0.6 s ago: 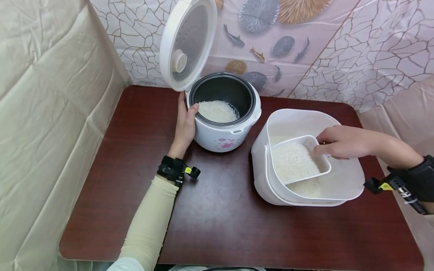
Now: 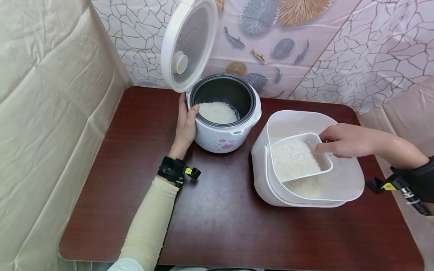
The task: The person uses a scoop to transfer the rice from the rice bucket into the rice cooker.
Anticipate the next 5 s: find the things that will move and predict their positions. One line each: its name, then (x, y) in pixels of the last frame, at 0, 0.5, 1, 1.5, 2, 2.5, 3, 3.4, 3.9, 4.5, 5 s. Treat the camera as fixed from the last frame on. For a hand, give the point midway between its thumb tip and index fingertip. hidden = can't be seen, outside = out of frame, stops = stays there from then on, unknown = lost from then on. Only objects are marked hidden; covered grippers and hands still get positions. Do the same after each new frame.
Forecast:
white plastic rice scoop: (302, 157) (306, 154) (308, 151) (310, 138) (307, 126) (291, 104) (266, 90) (255, 89) (248, 88) stops
right hand: (321, 151) (328, 149) (330, 148) (339, 137) (333, 126) (311, 107) (289, 89) (277, 88) (270, 86) stops

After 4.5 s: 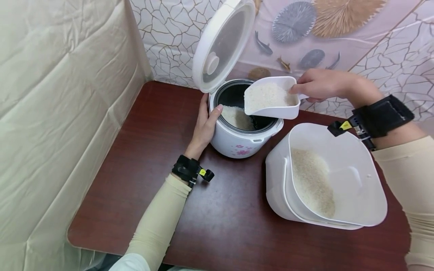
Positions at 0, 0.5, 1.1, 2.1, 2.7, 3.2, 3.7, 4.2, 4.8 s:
white plastic rice scoop: (273, 97) (272, 97) (274, 97) (276, 99) (276, 99) (280, 99) (281, 99) (281, 99) (274, 99)
right hand: (296, 94) (296, 95) (298, 95) (300, 97) (299, 97) (303, 96) (305, 97) (302, 94) (302, 92)

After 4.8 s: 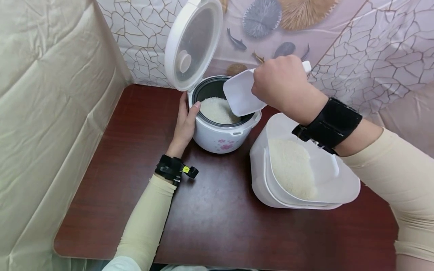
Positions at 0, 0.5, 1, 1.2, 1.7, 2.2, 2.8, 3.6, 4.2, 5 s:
white plastic rice scoop: (245, 93) (244, 88) (242, 84) (241, 83) (249, 84) (260, 80) (295, 92) (308, 121) (302, 126) (286, 133)
right hand: (270, 84) (270, 80) (266, 86) (267, 84) (274, 83) (289, 83) (327, 94) (343, 123) (330, 125) (306, 136)

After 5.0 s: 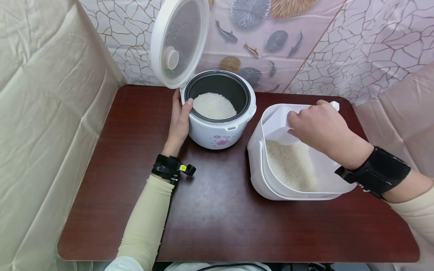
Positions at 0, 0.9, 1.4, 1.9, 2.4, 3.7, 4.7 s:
white plastic rice scoop: (281, 126) (277, 133) (281, 147) (282, 151) (282, 162) (283, 168) (283, 168)
right hand: (301, 128) (297, 130) (294, 134) (291, 139) (290, 149) (295, 157) (295, 156)

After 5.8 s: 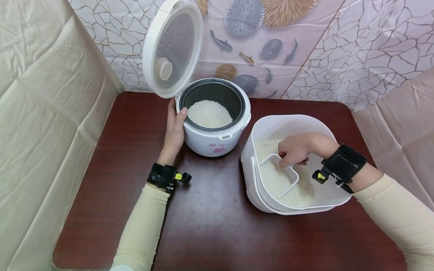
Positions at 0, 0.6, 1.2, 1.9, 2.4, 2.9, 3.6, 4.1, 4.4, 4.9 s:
white plastic rice scoop: (279, 175) (279, 176) (279, 176) (281, 170) (283, 171) (285, 166) (287, 160) (287, 158) (289, 156) (292, 152)
right hand: (291, 164) (291, 164) (292, 162) (295, 155) (299, 157) (304, 153) (309, 150) (311, 148) (312, 148) (314, 143)

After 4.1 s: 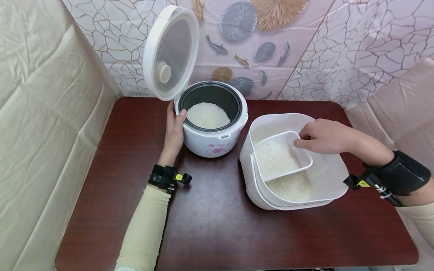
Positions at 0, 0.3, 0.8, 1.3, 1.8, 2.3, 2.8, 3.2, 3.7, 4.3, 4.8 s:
white plastic rice scoop: (283, 155) (285, 153) (288, 149) (293, 141) (294, 124) (280, 103) (259, 94) (247, 93) (237, 94) stops
right hand: (306, 145) (307, 144) (308, 140) (314, 134) (322, 119) (305, 104) (280, 92) (268, 89) (260, 89) stops

